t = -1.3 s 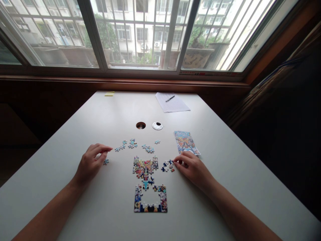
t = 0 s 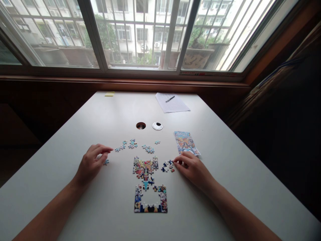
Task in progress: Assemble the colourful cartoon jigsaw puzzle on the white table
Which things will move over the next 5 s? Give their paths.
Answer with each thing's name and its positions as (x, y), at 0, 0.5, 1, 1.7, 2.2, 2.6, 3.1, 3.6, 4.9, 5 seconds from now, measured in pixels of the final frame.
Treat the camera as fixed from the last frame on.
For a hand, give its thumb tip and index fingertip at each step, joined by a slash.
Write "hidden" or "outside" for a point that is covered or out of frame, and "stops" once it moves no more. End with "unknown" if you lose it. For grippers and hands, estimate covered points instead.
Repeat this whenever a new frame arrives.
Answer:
light blue puzzle piece: (118, 149) (118, 149) (118, 149) (121, 148) (130, 148) (134, 150) (136, 153) stops
left hand: (108, 153)/(113, 151) (111, 153)/(115, 152) (118, 161)/(125, 156) (119, 161)/(125, 156) (127, 151)/(131, 147) (131, 152)/(133, 151) (132, 153)/(135, 152) stops

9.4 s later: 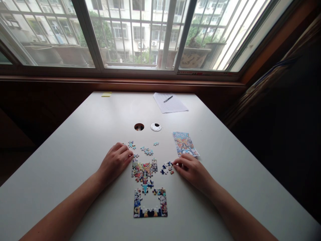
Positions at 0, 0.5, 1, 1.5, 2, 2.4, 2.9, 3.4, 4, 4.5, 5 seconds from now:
light blue puzzle piece: (136, 156) (137, 156) (137, 156) (137, 156) (138, 155) (144, 159) stops
right hand: (176, 165)/(174, 166) (177, 163)/(175, 164) (164, 162)/(162, 164) (141, 155)/(143, 157) (142, 154)/(143, 156) (148, 158)/(150, 159) (150, 157)/(151, 159) (152, 150)/(151, 152) (158, 143)/(156, 148) (159, 141)/(157, 147) (160, 140)/(157, 147)

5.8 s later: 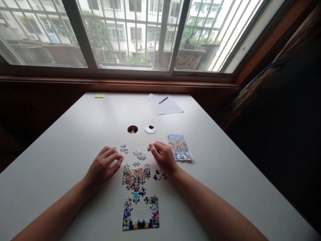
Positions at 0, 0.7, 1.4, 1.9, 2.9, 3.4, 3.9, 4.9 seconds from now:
right hand: (151, 145)/(149, 152) (150, 145)/(148, 153) (150, 145)/(148, 152) (149, 146)/(147, 153) (148, 148)/(147, 155) (147, 149)/(145, 156) (142, 156)/(139, 162) (141, 158)/(138, 164)

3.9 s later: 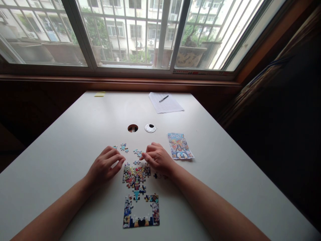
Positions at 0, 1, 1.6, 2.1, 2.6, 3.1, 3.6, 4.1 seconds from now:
right hand: (143, 155)/(139, 161) (142, 157)/(139, 163) (141, 159)/(138, 163) (144, 153)/(138, 158) (149, 144)/(144, 146) (144, 159)/(142, 155) (147, 152)/(144, 151) (146, 152)/(143, 150)

